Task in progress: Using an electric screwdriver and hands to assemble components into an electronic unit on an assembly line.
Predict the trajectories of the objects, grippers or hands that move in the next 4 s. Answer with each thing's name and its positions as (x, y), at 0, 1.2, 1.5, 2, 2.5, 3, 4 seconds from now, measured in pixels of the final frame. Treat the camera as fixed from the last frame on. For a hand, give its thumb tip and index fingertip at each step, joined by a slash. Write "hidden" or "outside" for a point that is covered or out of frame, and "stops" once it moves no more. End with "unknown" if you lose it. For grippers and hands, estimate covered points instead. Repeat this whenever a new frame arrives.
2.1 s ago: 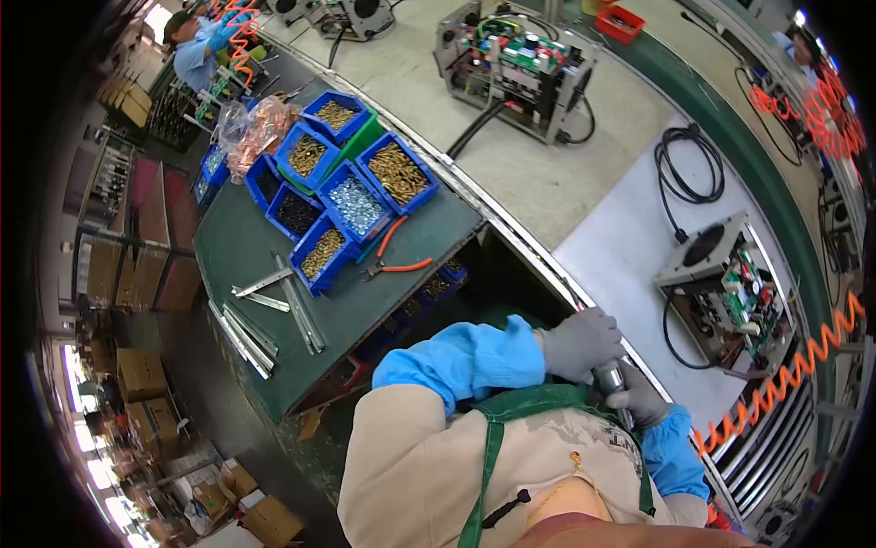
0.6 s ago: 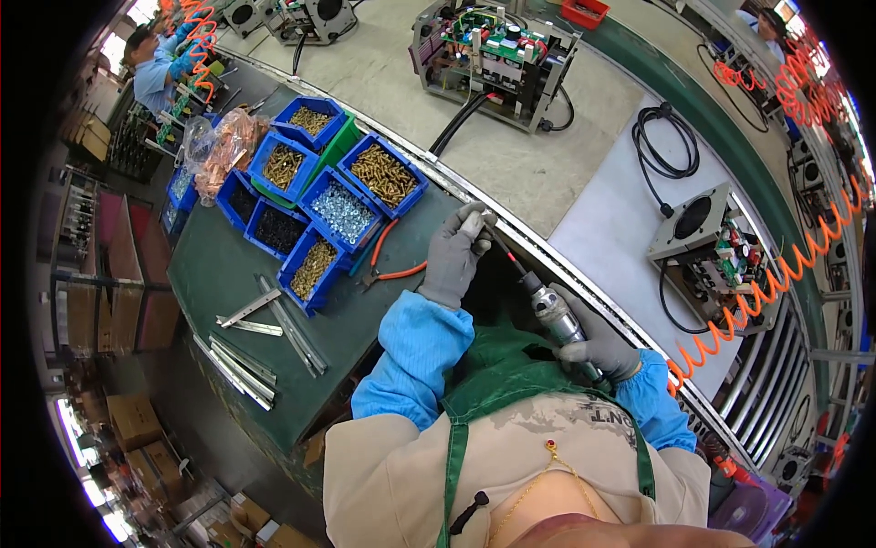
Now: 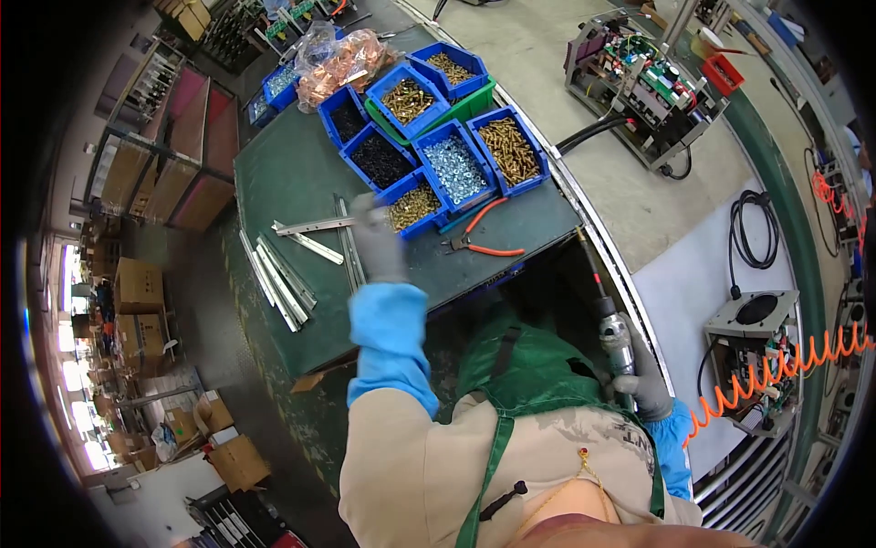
pneumatic screwdriver: (617, 342) (654, 500) (648, 499) (654, 487) (656, 473) (682, 469) (715, 458)
silver metal rail: (318, 226) (723, 342) (777, 400) (769, 373) stops
brass screw: (580, 236) (711, 439) (701, 440) (708, 428) (711, 412) (742, 407) (773, 396)
left hand: (382, 212)/(376, 193) (698, 336)/(699, 326) (766, 387)/(780, 387) (763, 367)/(772, 368) (757, 363)/(770, 368) (764, 370)/(774, 377) (765, 376)/(770, 382)
right hand: (616, 389)/(620, 317) (639, 517)/(660, 489) (632, 516)/(657, 490) (639, 502)/(665, 476) (639, 490)/(666, 463) (663, 490)/(687, 458) (714, 475)/(721, 445)

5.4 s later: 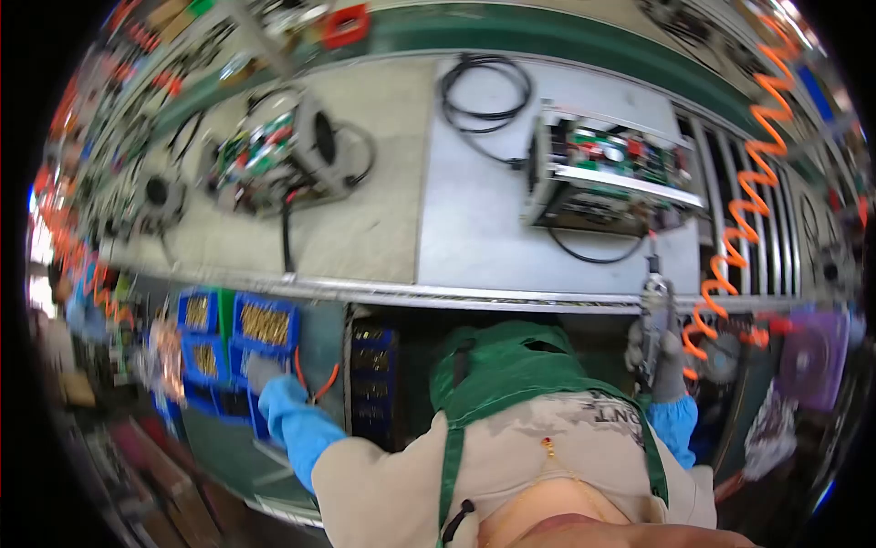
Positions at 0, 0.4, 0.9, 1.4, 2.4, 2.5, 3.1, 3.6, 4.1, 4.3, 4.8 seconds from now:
pneumatic screwdriver: (656, 312) (653, 317) (647, 311) (646, 314) (640, 314) stops
left hand: (265, 354)/(262, 351) (237, 320)/(230, 316) (629, 169)/(645, 140) (633, 176)/(645, 166) (630, 191)/(645, 181) (634, 191)/(645, 181) (585, 158)/(572, 148) (565, 181)/(561, 164) (566, 180)/(565, 161) (573, 169)/(562, 156) (581, 136)/(572, 153)
right hand: (669, 337)/(663, 292) (665, 341)/(662, 289) (654, 342)/(654, 287) (649, 345)/(651, 289) (636, 345)/(648, 289) (634, 344)/(647, 289) (640, 342)/(652, 289) (636, 341)/(651, 287) (636, 334)/(650, 283) stops

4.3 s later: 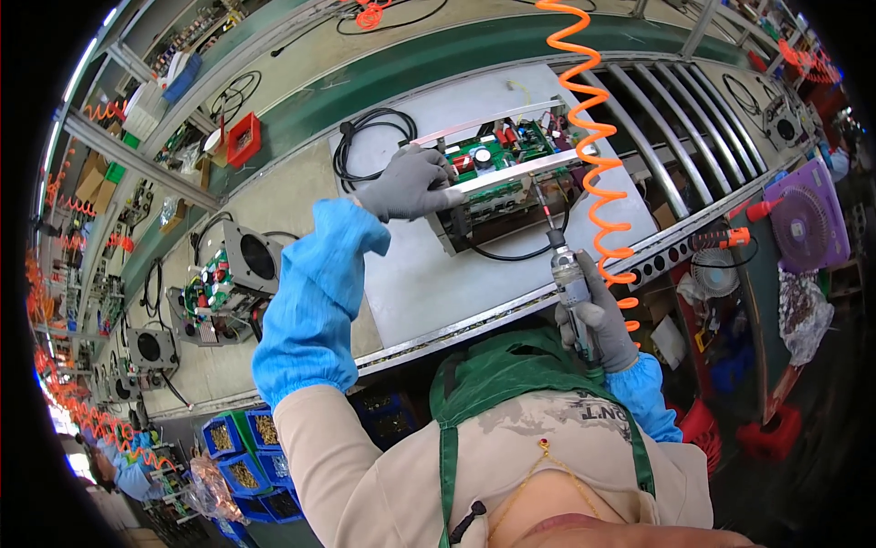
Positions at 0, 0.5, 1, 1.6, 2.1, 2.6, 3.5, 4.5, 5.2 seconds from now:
pneumatic screwdriver: (569, 282) (574, 284) (574, 279) (507, 330) (479, 350) (476, 355) (494, 339) (550, 293) (510, 315)
brass screw: hidden hidden hidden hidden hidden (382, 308) (390, 287) (481, 218) hidden
left hand: (449, 194)/(439, 186) (439, 163)/(445, 178) (447, 182)/(453, 172) (285, 416)/(275, 410) (280, 395)/(280, 394) (365, 307)/(367, 296) (292, 436)/(283, 432) (294, 331)/(288, 320) (459, 178)/(467, 162)
right hand: (578, 311)/(576, 256) (582, 308)/(581, 257) (587, 301)/(588, 253) (528, 331)/(509, 332) (491, 373)/(470, 331) (496, 391)/(465, 330) (513, 365)/(484, 308) (564, 326)/(542, 263) (508, 348)/(517, 284)

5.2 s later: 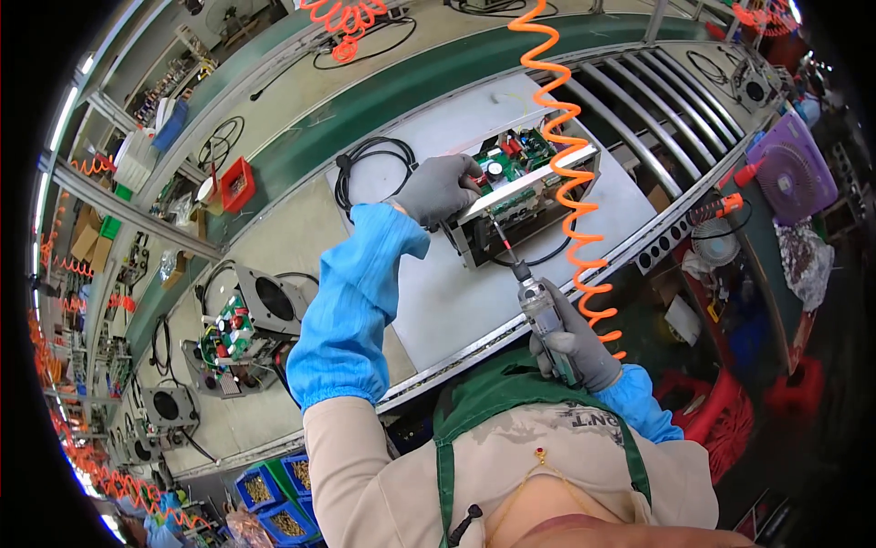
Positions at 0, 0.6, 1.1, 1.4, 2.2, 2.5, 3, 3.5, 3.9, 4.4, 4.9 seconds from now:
pneumatic screwdriver: (542, 315) (534, 319) (535, 318) (536, 316) (536, 317) (539, 317) (537, 314) (536, 314) (537, 313) (557, 322) (617, 304)
left hand: (470, 193)/(474, 176) (467, 198)/(478, 184) (475, 206)/(485, 186) (476, 208)/(487, 189) (464, 203)/(487, 188) (464, 201)/(489, 189) (465, 208)/(490, 188) (480, 191)/(490, 169) (488, 166)/(489, 160) (517, 279)/(536, 228) (580, 362)/(589, 301)
right hand: (548, 346)/(542, 285) (538, 349)/(540, 289) (540, 348)/(539, 289) (548, 344)/(540, 288) (540, 347)/(542, 288) (547, 346)/(543, 286) (545, 346)/(543, 286) (540, 348)/(542, 285) (542, 346)/(542, 284) (561, 358)/(559, 288) (626, 299)/(643, 263)

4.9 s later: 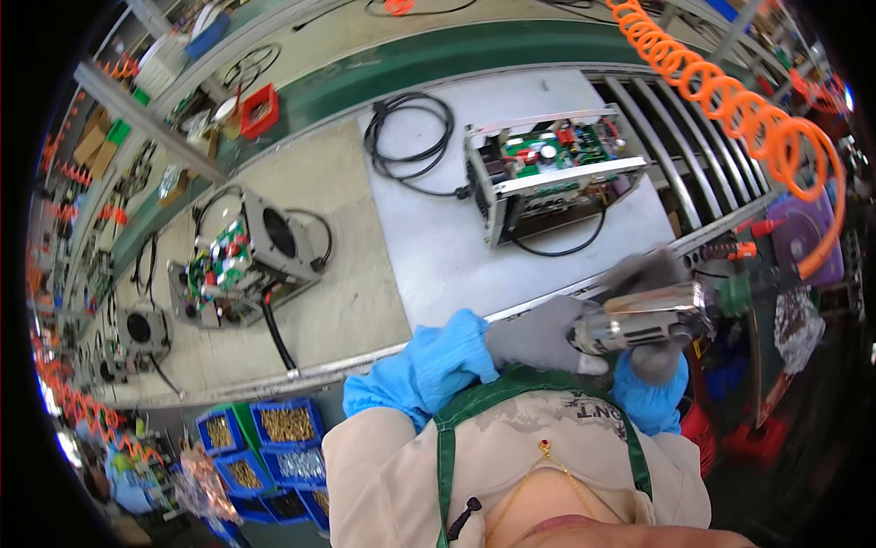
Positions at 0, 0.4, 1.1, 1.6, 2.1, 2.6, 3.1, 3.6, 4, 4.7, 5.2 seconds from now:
pneumatic screwdriver: (650, 318) (562, 266) (532, 241) (573, 232) (725, 199) (766, 150) (755, 137) (749, 134) (744, 132) (740, 130) (753, 141)
silver metal rail: (541, 119) (541, 119) (541, 119) (541, 119) (541, 119) (541, 119) (541, 119) (541, 119) (541, 119) (541, 119) (527, 140)
left hand: (605, 367)/(621, 309) (471, 325)/(451, 294) (297, 501)/(293, 506) (282, 505)/(281, 510) (453, 304)/(452, 287) (575, 218)/(569, 211) (658, 188)/(650, 177) (642, 188)/(633, 177) (634, 187)/(624, 175) (621, 154)/(615, 139) (584, 131)/(578, 115)
right hand: (661, 315)/(681, 285) (520, 287)/(524, 253) (508, 265)/(503, 231) (528, 252)/(535, 214) (697, 212)/(706, 168) (771, 156)/(768, 126) (759, 143)/(752, 110) (754, 141)/(745, 108) (748, 139)/(740, 106) (746, 134)/(738, 104) (754, 144)/(751, 115)

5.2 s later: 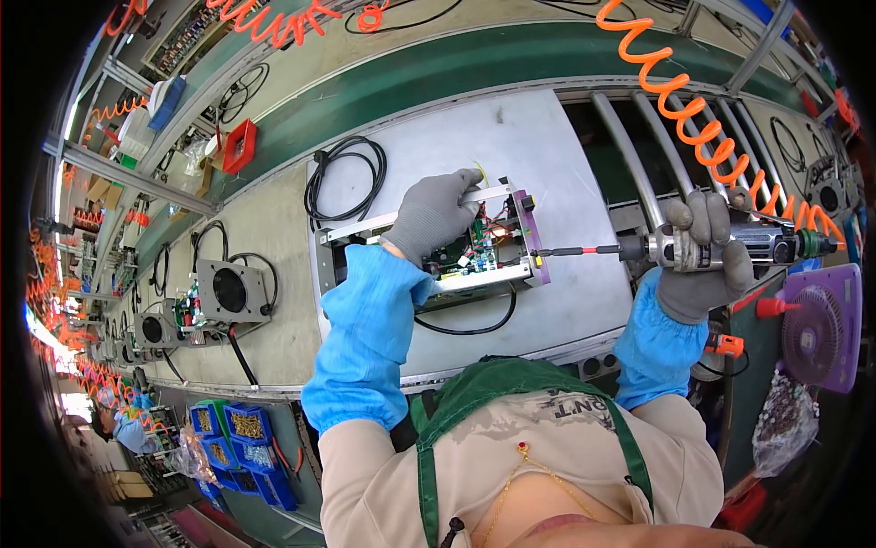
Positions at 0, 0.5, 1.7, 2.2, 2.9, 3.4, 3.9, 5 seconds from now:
pneumatic screwdriver: (732, 248) (725, 257) (721, 202) (677, 163) (627, 104) (629, 82) (618, 90) (619, 39)
silver metal rail: (404, 216) (401, 217) (403, 218) (403, 218) (429, 204) (478, 189) (526, 177) (530, 180)
left hand: (471, 202)/(476, 176) (481, 205)/(484, 183) (487, 195)/(485, 190) (486, 200)/(484, 193) (517, 180)/(517, 178) (534, 177)/(538, 170) (520, 194)/(542, 164) (519, 192)/(544, 162)
right hand: (733, 253)/(743, 193) (724, 265)/(731, 205) (708, 202)/(718, 131) (619, 163)/(631, 87) (522, 127)/(531, 70) (541, 108)/(542, 62) (550, 105)/(561, 55) (563, 56)/(564, 20)

